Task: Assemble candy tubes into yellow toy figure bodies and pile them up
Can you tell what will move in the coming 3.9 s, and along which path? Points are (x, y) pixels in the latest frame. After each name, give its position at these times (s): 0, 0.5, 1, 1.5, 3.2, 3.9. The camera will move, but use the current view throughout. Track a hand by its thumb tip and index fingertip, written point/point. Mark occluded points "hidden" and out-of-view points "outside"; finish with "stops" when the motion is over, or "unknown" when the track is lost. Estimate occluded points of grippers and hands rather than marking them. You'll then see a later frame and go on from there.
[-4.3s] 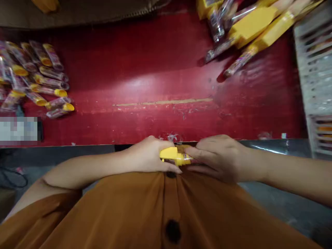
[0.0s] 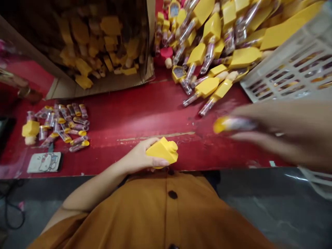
yellow toy figure body: (162, 151) (156, 186) (157, 192) (148, 185) (158, 145) hidden
clear candy tube with yellow cap: hidden (171, 186) (171, 193) (167, 182) hidden hidden
left hand: (171, 162)/(167, 148) (165, 202)/(156, 187) (164, 209)/(157, 193) (151, 199)/(158, 186) (158, 161)/(153, 138) (131, 68)/(125, 65)

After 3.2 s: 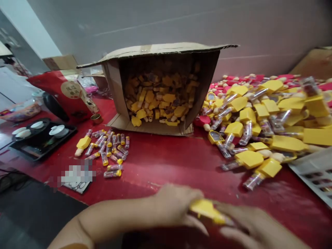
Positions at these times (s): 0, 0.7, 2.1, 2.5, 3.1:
yellow toy figure body: hidden hidden (176, 121) (196, 190) (202, 229)
left hand: (207, 234)/(196, 196) (177, 122)/(172, 118) (183, 125)/(177, 125) (207, 199)/(203, 187) (214, 246)/(207, 227)

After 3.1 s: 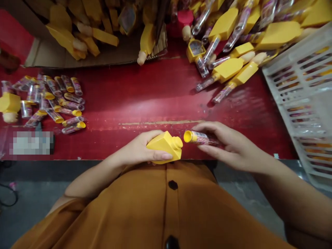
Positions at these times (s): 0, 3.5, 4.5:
yellow toy figure body: hidden (179, 136) (168, 158)
clear candy tube with yellow cap: hidden (241, 113) (188, 160)
left hand: (172, 157)/(170, 144) (190, 145)/(185, 133) (172, 169)/(167, 157)
right hand: (199, 149)/(192, 135) (256, 119)/(231, 116) (182, 163)/(184, 164)

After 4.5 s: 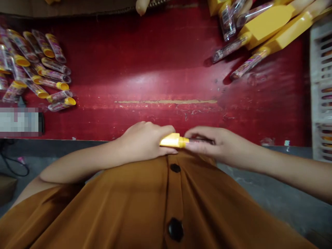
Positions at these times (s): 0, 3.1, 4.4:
yellow toy figure body: hidden (176, 113) (168, 151)
left hand: (174, 153)/(169, 140) (194, 150)/(194, 110) (177, 164)/(168, 153)

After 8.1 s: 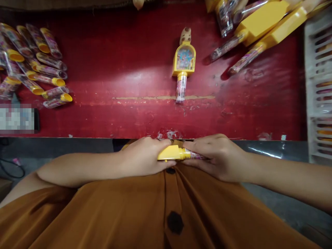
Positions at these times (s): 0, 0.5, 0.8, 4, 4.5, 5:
yellow toy figure body: (169, 154) (168, 154) (171, 131) hidden hidden hidden
clear candy tube with yellow cap: (193, 155) (187, 152) (193, 132) hidden hidden hidden
yellow toy figure body: outside outside outside (151, 45) (155, 43) (153, 46)
left hand: (174, 163)/(170, 153) (169, 160)/(167, 152) (162, 136)/(162, 129) (167, 27)/(157, 36) (163, 33)/(155, 38) (162, 30)/(152, 37)
right hand: (188, 160)/(183, 157) (177, 157)/(182, 163) (183, 140)/(184, 129) unknown

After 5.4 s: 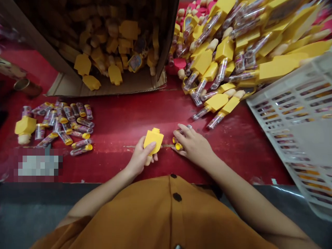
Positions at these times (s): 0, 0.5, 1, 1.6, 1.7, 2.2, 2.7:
yellow toy figure body: (153, 141) (162, 159) (175, 175) (176, 187) (177, 190) (173, 183) (173, 182)
clear candy tube with yellow cap: hidden (215, 142) (202, 178) (199, 189) (199, 193) (191, 186) (194, 187)
left hand: (156, 142)/(154, 141) (167, 165)/(164, 152) (182, 183)/(178, 172) (180, 194)/(175, 183) (179, 198)/(175, 188) (178, 191)/(169, 181) (178, 196)/(170, 181)
right hand: (175, 147)/(176, 134) (207, 143)/(205, 136) (200, 183)/(198, 174) (192, 196)/(190, 192) (191, 198)/(190, 197) (184, 188)/(183, 193) (189, 192)/(181, 180)

